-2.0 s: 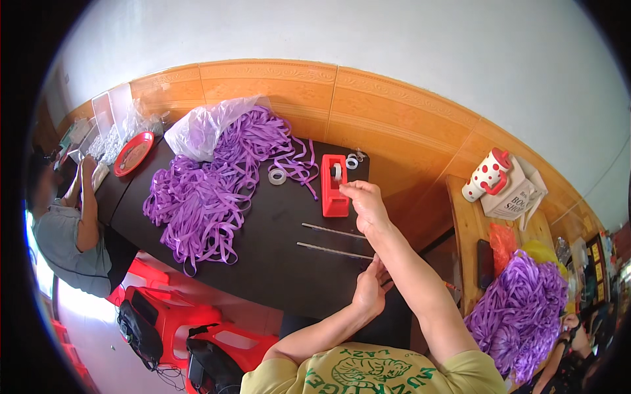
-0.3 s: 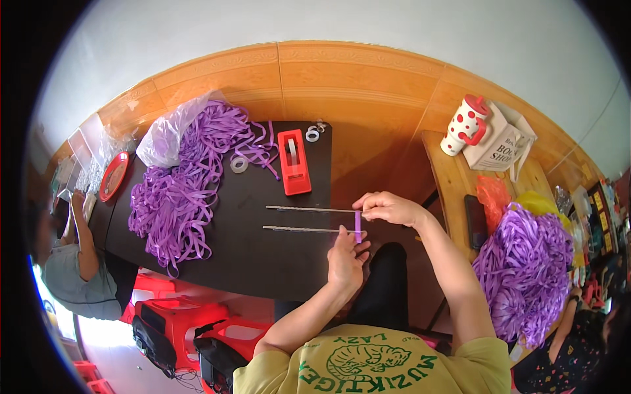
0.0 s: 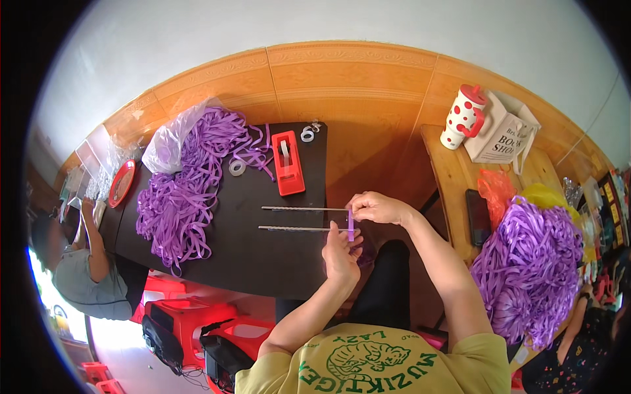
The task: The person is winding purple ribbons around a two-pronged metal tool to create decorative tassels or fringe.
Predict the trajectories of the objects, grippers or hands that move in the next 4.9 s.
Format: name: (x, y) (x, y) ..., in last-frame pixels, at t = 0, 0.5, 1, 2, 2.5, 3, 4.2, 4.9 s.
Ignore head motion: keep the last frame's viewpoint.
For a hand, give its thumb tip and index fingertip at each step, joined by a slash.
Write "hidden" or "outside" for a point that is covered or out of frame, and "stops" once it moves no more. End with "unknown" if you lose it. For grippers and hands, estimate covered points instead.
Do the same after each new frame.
left hand: (332, 223)/(353, 229) (335, 218)/(347, 232) (342, 215)/(347, 224) (343, 219)/(347, 221) (343, 217)/(346, 222) (345, 224)/(348, 224) (354, 226)/(354, 222) (356, 225)/(356, 224)
right hand: (355, 217)/(355, 220) (355, 218)/(355, 221) (354, 216)/(357, 220) (359, 203)/(359, 214) (364, 216)/(361, 220) (351, 223)/(349, 225) (347, 211)/(341, 212) (350, 223)/(351, 221)

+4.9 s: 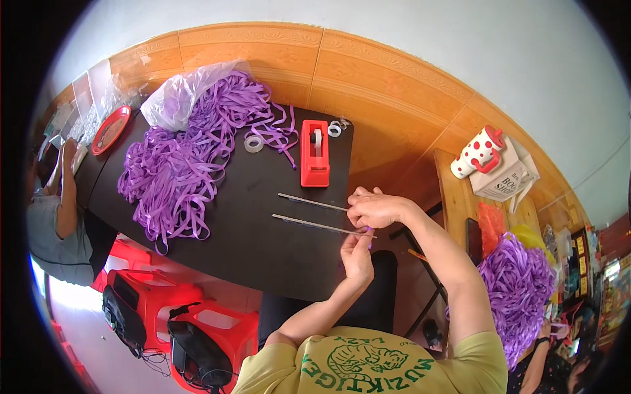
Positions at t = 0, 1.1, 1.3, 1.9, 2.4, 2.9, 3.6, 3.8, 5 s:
small wound purple ribbon bundle: (370, 233) (365, 231) (364, 230) (367, 231) (369, 230) (385, 230) hidden hidden hidden
left hand: (370, 232)/(370, 230) (363, 233)/(365, 231) (361, 234)/(362, 232) (365, 235)/(366, 238) (380, 290)/(381, 289) (325, 311)/(330, 310) outside outside (221, 107)/(219, 113)
right hand: (365, 228)/(365, 227) (376, 231)/(375, 230) (378, 228)/(377, 228) (356, 234)/(350, 229) (370, 221)/(374, 208) (385, 221)/(389, 216) (365, 273)/(364, 269) (369, 281)/(367, 278) (368, 286)/(369, 284)

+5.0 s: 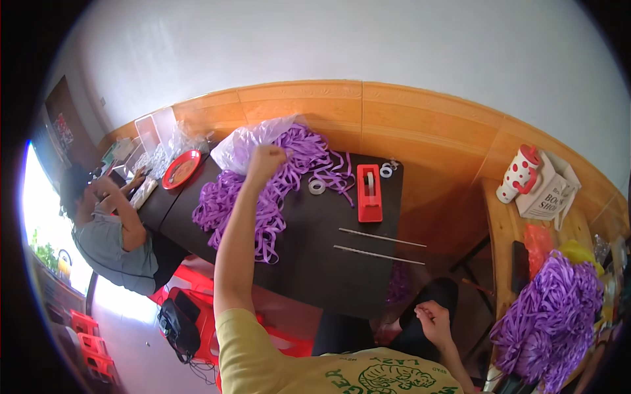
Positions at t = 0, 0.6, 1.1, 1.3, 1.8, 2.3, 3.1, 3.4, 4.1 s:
long purple ribbon loop: hidden (283, 91) (399, 236) (391, 245) (429, 283) (429, 308) (415, 289) (424, 287) (414, 304)
left hand: (285, 157)/(284, 162) (281, 97)/(289, 91) (396, 234)/(393, 226) (360, 235)/(360, 232) (412, 293)/(412, 290) (423, 305)/(424, 305) (361, 267)/(363, 271) (400, 291)/(403, 288) (411, 310)/(415, 309)
right hand: (417, 310)/(417, 308) (420, 287)/(419, 287) (405, 246)/(400, 233) (434, 247)/(429, 241) (453, 288)/(461, 263) (440, 306)/(435, 294) (474, 292)/(470, 282) (452, 294)/(454, 281) (420, 307)/(420, 299)

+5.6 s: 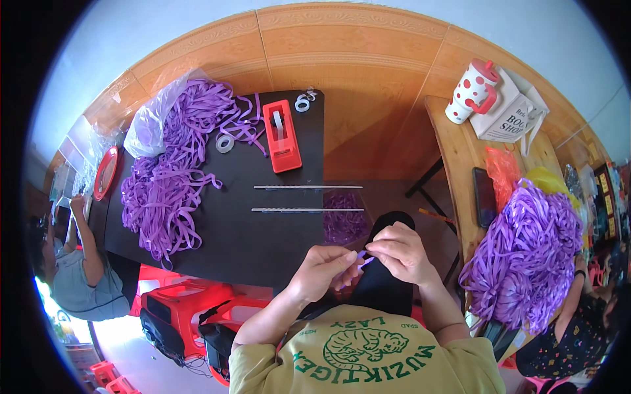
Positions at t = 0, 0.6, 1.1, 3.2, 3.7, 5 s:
long purple ribbon loop: (364, 260) (370, 239) (367, 229) (369, 237) (355, 248) (322, 241)
left hand: (355, 260)/(361, 265) (358, 267)/(368, 270) (312, 269)/(329, 266) (365, 243)/(368, 243) (338, 256)/(341, 258) (268, 217)/(279, 202)
right hand: (375, 253)/(371, 247) (393, 216)/(394, 210) (430, 193)/(428, 191) (379, 244)/(378, 234) (379, 233)/(381, 229) (369, 254)/(372, 250)

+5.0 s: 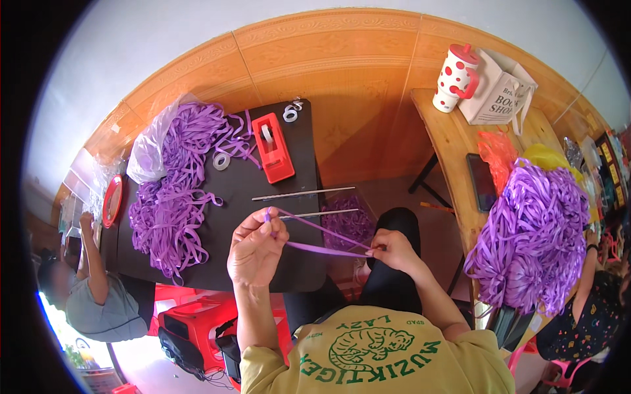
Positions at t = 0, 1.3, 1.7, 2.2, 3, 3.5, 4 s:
long purple ribbon loop: (320, 243) (355, 250) (367, 254) (372, 238) (350, 200) (351, 206) (352, 212)
left hand: (262, 225)/(272, 210) (353, 252)/(357, 236) (367, 255)/(365, 240) (370, 252)/(372, 246) (352, 212)/(354, 207) (351, 218)/(355, 217) (355, 227)/(359, 229)
right hand: (371, 252)/(375, 248) (379, 250)/(379, 234) (372, 248)/(366, 238) (379, 229)/(374, 219) (348, 185)/(343, 177) (351, 210)/(345, 208) (346, 193)/(342, 194)

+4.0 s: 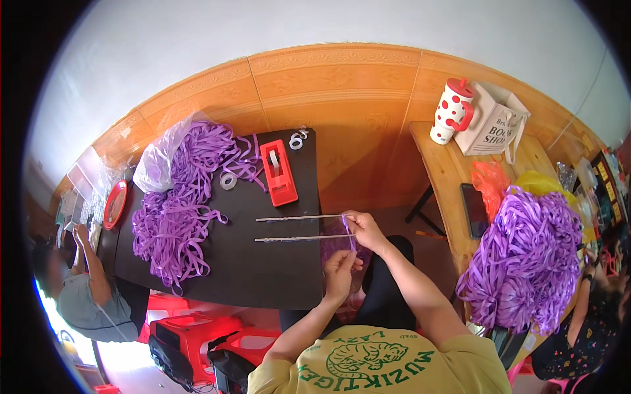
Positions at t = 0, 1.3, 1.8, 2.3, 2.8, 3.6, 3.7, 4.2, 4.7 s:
long purple ribbon loop: (350, 237) (349, 267) (349, 266) (352, 269) (353, 273) (353, 270) (353, 270) (349, 269) (346, 267)
left hand: (353, 252)/(356, 254) (353, 276)/(356, 272) (356, 322)/(353, 320) (355, 274)/(353, 274) (348, 245)/(349, 244) (353, 247)/(358, 243) (354, 247)/(358, 243) (347, 245)/(352, 246) (344, 245)/(351, 246)
right hand: (346, 220)/(341, 221) (352, 326)/(347, 328) (352, 325)/(348, 326) (354, 330)/(349, 328) (356, 329)/(349, 327) (354, 327)/(348, 324) (352, 326)/(346, 323) (345, 324)/(342, 321) (352, 310)/(346, 308)

